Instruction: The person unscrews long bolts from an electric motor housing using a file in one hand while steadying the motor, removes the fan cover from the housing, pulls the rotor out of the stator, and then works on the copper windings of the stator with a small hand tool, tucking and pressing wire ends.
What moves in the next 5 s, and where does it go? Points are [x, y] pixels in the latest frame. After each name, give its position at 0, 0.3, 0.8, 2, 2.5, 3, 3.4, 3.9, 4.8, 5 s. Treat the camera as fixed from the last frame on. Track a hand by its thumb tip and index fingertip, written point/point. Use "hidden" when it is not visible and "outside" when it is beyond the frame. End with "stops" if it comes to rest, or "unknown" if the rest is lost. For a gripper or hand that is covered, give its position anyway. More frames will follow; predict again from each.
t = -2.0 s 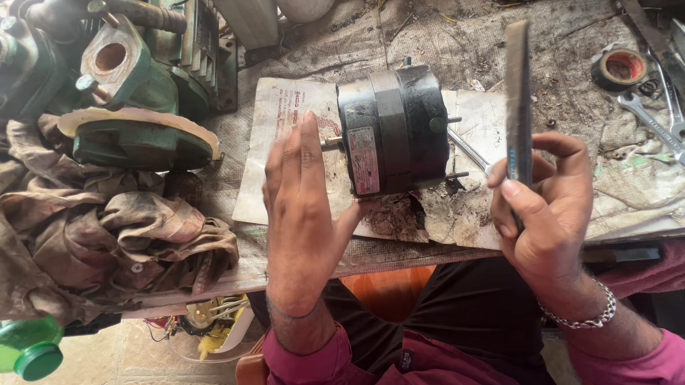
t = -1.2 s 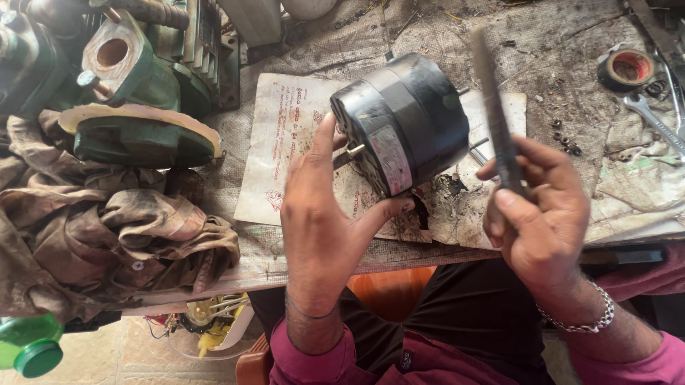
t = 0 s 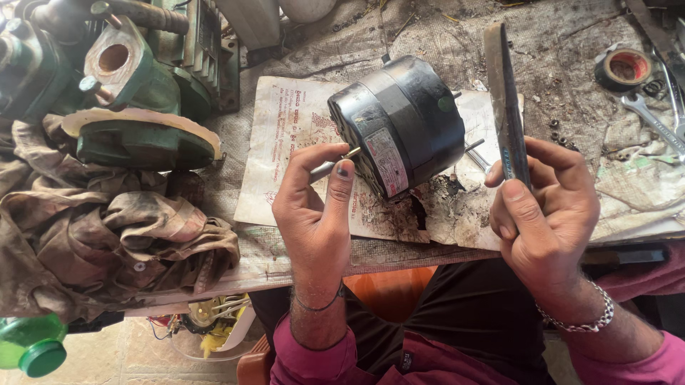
flat metal file: [507, 120] [501, 120] [509, 121] [483, 130] [488, 127] [492, 125] [515, 116] [518, 116] [491, 127] [516, 116]
long thin bolt: [350, 154] [349, 154] [347, 155] [343, 156] [338, 160] [326, 161] [325, 164] [255, 148] [308, 127] [308, 127]
left hand: [350, 164]/[344, 150] [348, 164]/[343, 151] [344, 164]/[340, 153] [338, 166]/[336, 155] [335, 166]/[335, 158] [279, 166]/[287, 168] [280, 170]/[285, 185] [239, 170]/[233, 184] [400, 215]/[312, 123] [395, 200]/[349, 122]
right hand: [513, 183]/[528, 141] [510, 181]/[520, 142] [519, 180]/[530, 142] [503, 185]/[508, 151] [505, 185]/[514, 147] [509, 181]/[515, 149] [525, 176]/[537, 139] [526, 171]/[539, 133] [508, 174]/[512, 137] [527, 172]/[538, 136]

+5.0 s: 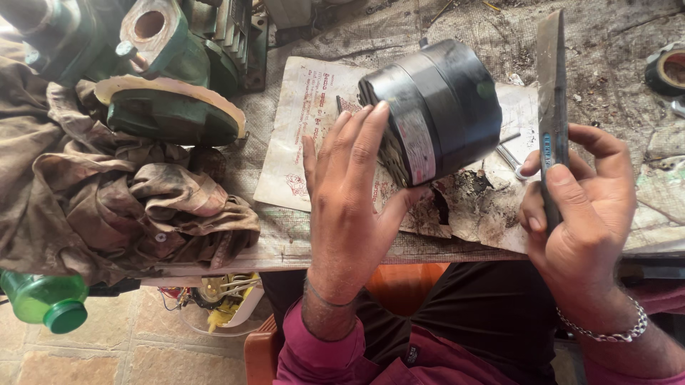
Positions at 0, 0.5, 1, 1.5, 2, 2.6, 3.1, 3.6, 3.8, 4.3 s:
black electric motor: [430, 113] [407, 84] [412, 87] stops
flat metal file: [552, 115] [515, 122] [576, 109] [514, 123] [550, 116] [505, 128] [525, 124] [504, 129] [491, 135] [496, 132]
left hand: [416, 194]/[378, 109] [387, 162]/[356, 101] [394, 163]/[364, 113] [393, 163]/[365, 115] [394, 163]/[369, 120] [390, 161]/[366, 123] [390, 162]/[364, 124] [390, 159]/[360, 126] [389, 161]/[357, 131] [390, 158]/[355, 129]
right hand: [559, 175]/[574, 138] [530, 174]/[538, 128] [568, 169]/[587, 127] [525, 182]/[535, 140] [542, 177]/[560, 147] [518, 188]/[535, 155] [529, 183]/[550, 151] [518, 187]/[543, 154] [506, 196]/[524, 161] [510, 192]/[519, 149]

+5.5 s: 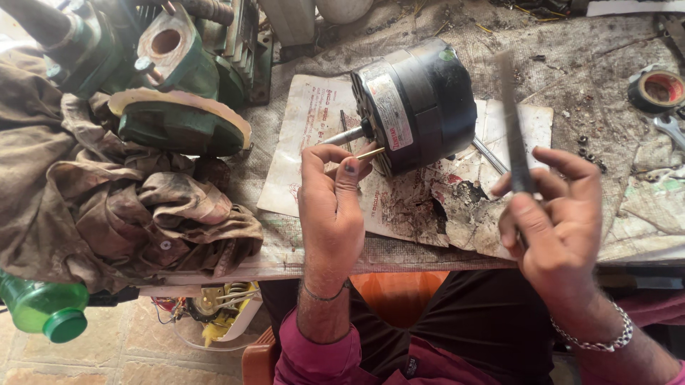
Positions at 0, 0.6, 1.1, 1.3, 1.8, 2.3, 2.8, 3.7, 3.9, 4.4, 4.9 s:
black electric motor: [413, 108] [413, 108] [413, 108] [413, 108] [413, 108] [418, 115] [423, 124] [430, 130] [431, 129] [434, 148] [429, 129]
flat metal file: [515, 139] [491, 148] [498, 148] [497, 149] [496, 149] [511, 140] [510, 142] [499, 142] [495, 141] [499, 138] [510, 132]
long thin bolt: [369, 155] [364, 164] [296, 180] [284, 171] [339, 112] stops
left hand: [350, 156]/[349, 158] [347, 167]/[342, 166] [267, 195]/[259, 195] [260, 185]/[252, 184] [345, 187]/[308, 148] [393, 190]/[342, 125] [408, 205]/[341, 131] [412, 216]/[365, 81] [418, 207]/[375, 62] [408, 214]/[389, 91] [408, 180]/[408, 95]
right hand: [519, 197]/[542, 155] [503, 206]/[516, 168] [505, 205]/[522, 167] [507, 204]/[524, 166] [507, 204]/[525, 165] [519, 192]/[527, 146] [517, 194]/[524, 148] [496, 198]/[509, 150] [493, 196]/[506, 148] [493, 190]/[505, 143] [508, 186]/[516, 141]

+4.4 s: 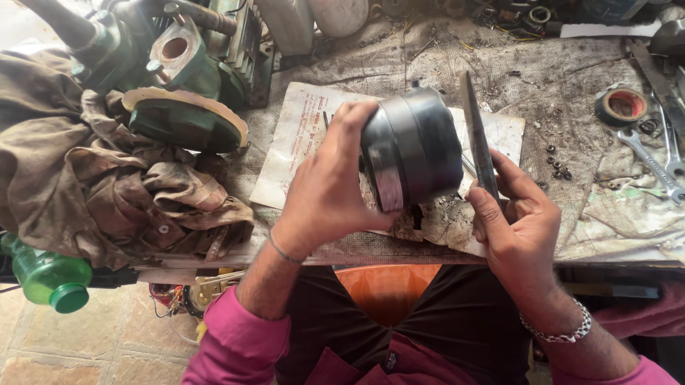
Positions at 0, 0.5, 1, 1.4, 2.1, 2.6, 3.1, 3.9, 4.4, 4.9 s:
black electric motor: [410, 150] [408, 133] [403, 144] [403, 132] [406, 131] [410, 135] stops
flat metal file: [479, 147] [490, 140] [487, 141] [491, 144] [518, 148] [525, 144] [502, 146] [532, 139] [500, 160] [532, 150]
left hand: [392, 214]/[373, 98] [395, 183]/[391, 102] [379, 207]/[365, 104] [393, 206]/[360, 94] [401, 189]/[348, 111] [388, 196]/[352, 112] [405, 193]/[355, 114] [408, 189]/[365, 125] [360, 154]/[356, 115] [363, 156]/[356, 113]
right hand: [472, 194]/[486, 151] [486, 191]/[496, 149] [484, 192]/[494, 150] [491, 193]/[499, 148] [508, 212]/[527, 158] [512, 200]/[530, 167] [507, 214]/[513, 150] [537, 187]/[512, 165] [495, 208]/[492, 179] [521, 199]/[512, 173]

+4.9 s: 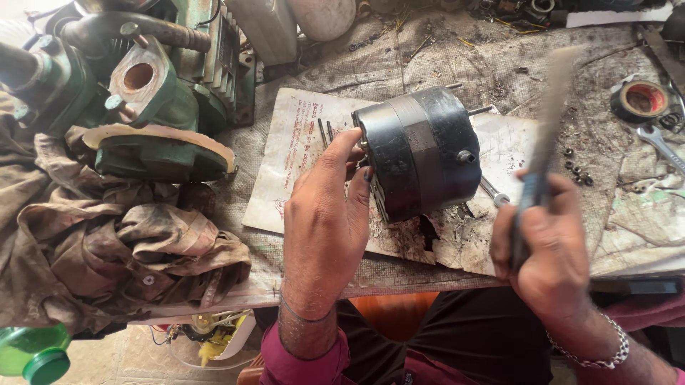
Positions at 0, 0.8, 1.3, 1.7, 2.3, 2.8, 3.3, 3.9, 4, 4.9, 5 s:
flat metal file: [543, 152] [550, 147] [542, 147] [497, 156] [542, 145] [493, 160] [510, 156] [486, 160] [495, 158] [528, 149] [483, 163]
long thin bolt: [364, 144] [363, 145] [363, 145] [359, 146] [362, 147] [359, 147] [360, 147] [355, 150] [356, 148] [354, 150] [350, 151]
left hand: [364, 174]/[354, 129] [362, 169]/[356, 124] [359, 164]/[356, 126] [355, 163]/[351, 134] [355, 163]/[351, 133] [355, 164]/[347, 130] [352, 162]/[343, 130] [348, 165]/[345, 141] [348, 163]/[343, 142] [343, 159]/[338, 138] [342, 161]/[336, 140]
right hand: [536, 205]/[522, 176] [546, 200]/[531, 167] [532, 200]/[517, 174] [515, 206]/[497, 182] [545, 192]/[523, 165] [509, 213]/[489, 185] [520, 207]/[505, 176] [504, 211]/[487, 185] [511, 208]/[496, 178] [536, 197]/[514, 170] [504, 212]/[486, 181]

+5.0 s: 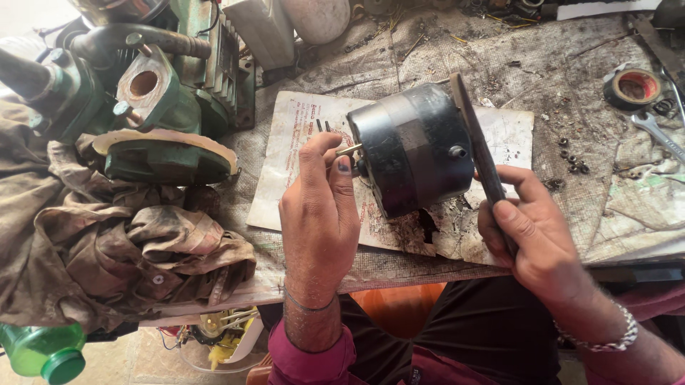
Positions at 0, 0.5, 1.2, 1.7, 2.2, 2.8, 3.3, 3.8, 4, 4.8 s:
black electric motor: [410, 150] [410, 146] [410, 146] [410, 146] [410, 146] [410, 146] [410, 146] [410, 146] [412, 144] [434, 180]
flat metal file: [481, 156] [512, 144] [500, 147] [509, 142] [515, 139] [514, 140] [517, 137] [516, 139] [514, 139] [551, 130]
long thin bolt: [349, 149] [351, 148] [346, 146] [337, 143] [335, 143] [290, 152] [296, 150] [298, 162] stops
left hand: [341, 159]/[334, 138] [342, 159]/[339, 143] [329, 160]/[331, 147] [312, 157]/[310, 145] [310, 157]/[309, 146] [232, 173]/[242, 170] [287, 180]/[283, 175] [316, 187]/[319, 138] [408, 192]/[364, 125] [420, 255]/[363, 131]
right hand: [504, 204]/[485, 174] [530, 191]/[508, 160] [524, 198]/[501, 167] [532, 190]/[509, 164] [537, 190]/[515, 162] [537, 188]/[515, 162] [538, 186]/[517, 160] [535, 186]/[515, 160] [530, 188]/[511, 159] [558, 186]/[531, 147]

